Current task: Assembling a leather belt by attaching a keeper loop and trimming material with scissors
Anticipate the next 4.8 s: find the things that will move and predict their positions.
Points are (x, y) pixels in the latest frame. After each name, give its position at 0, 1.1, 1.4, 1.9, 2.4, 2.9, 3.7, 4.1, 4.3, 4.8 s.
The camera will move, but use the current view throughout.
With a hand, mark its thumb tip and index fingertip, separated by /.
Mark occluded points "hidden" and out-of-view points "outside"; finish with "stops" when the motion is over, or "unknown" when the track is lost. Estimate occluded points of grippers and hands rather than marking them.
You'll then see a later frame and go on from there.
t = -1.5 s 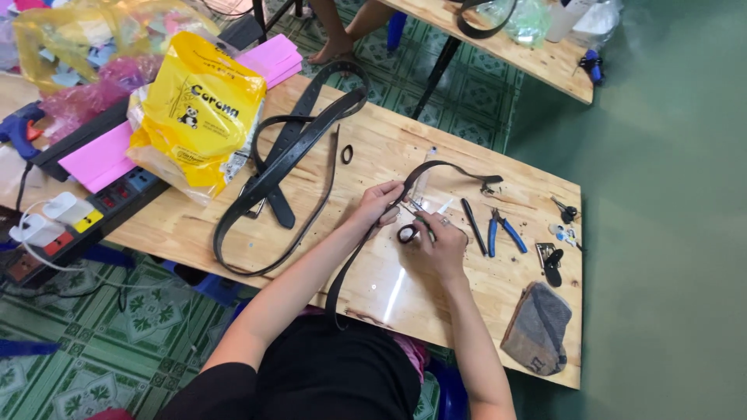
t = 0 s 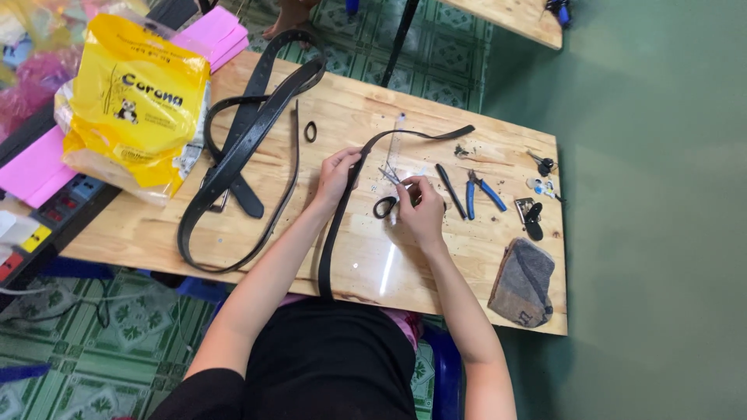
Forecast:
left hand: (359, 154)/(364, 152) (360, 157)/(369, 150) (369, 168)/(374, 146) (373, 169)/(371, 139) (369, 170)/(368, 145) stops

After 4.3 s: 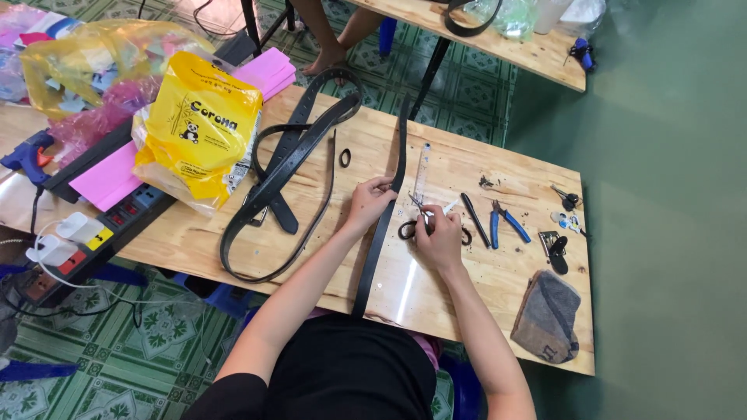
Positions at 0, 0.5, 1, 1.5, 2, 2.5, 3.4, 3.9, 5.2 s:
left hand: (396, 195)/(394, 179) (398, 197)/(396, 179) (400, 198)/(399, 180) (398, 197)/(397, 179) (399, 198)/(397, 180) (401, 200)/(401, 181) (402, 192)/(404, 181) (403, 192)/(406, 181) (390, 181)/(376, 177)

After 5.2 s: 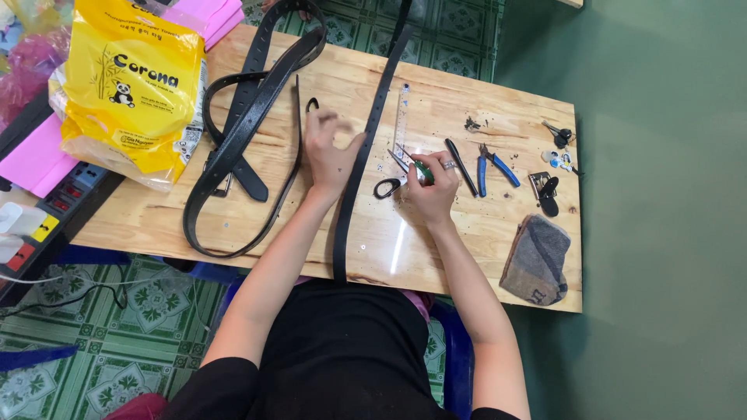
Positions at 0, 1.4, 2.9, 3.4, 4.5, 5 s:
black leather belt strap: (364, 149) (379, 163) stops
left hand: (363, 133)/(346, 129) (389, 163)/(386, 147) (391, 155)/(391, 147) stops
right hand: (412, 163)/(413, 157) (412, 163)/(413, 157) (418, 166)/(410, 164) (403, 169)/(402, 165) (403, 164)/(398, 164) (400, 168)/(404, 165)

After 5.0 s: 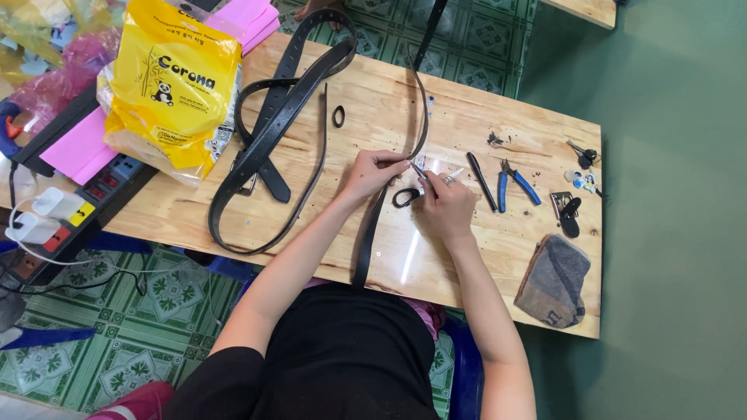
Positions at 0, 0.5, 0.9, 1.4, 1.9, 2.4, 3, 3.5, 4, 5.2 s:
black leather belt strap: (400, 167) (401, 167) (404, 167) (405, 167) (403, 167) (405, 170) (407, 169) (411, 169) (411, 171) (420, 173)
left hand: (409, 164)/(409, 153) (409, 165)/(410, 153) (413, 168)/(414, 154) (414, 169)/(415, 154) (410, 165)/(410, 154) (415, 170)/(414, 153) (415, 170)/(417, 157) (419, 173)/(421, 155) (424, 177)/(420, 151) (426, 183)/(420, 158)

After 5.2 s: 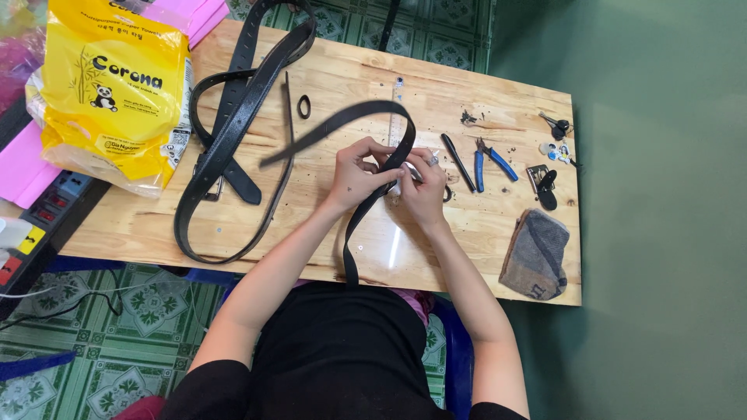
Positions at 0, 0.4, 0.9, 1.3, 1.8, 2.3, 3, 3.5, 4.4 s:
black leather belt strap: (396, 161) (393, 159) (387, 156) (386, 155) (382, 152) stops
green-handled screwdriver: (414, 174) (413, 173) (412, 170) (410, 169) (404, 164) (401, 165) (402, 168) stops
left hand: (403, 172)/(393, 145) (401, 167)/(392, 142) (397, 158)/(389, 142) (392, 157)/(387, 146) (385, 151)/(385, 139) stops
right hand: (403, 162)/(396, 156) (404, 163)/(402, 156) (401, 161)/(398, 154) (403, 163)/(398, 156) (403, 160)/(404, 155) (409, 158)/(396, 168) (403, 166)/(389, 171) (396, 165)/(397, 164) (388, 170)/(398, 153)

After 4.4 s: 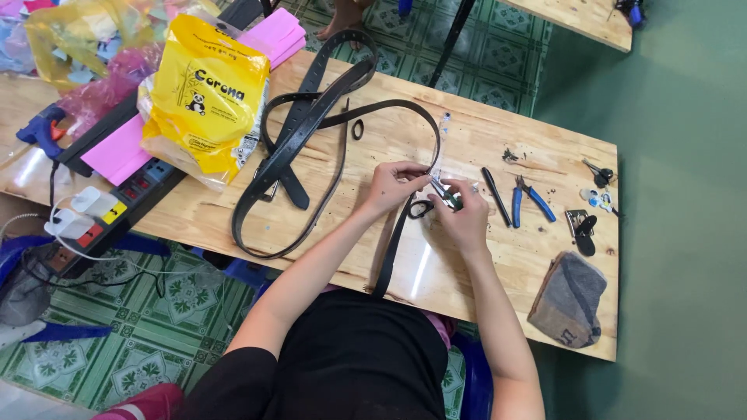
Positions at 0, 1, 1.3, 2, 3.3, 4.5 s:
right hand: (429, 192)/(441, 178) (443, 188)/(440, 187) stops

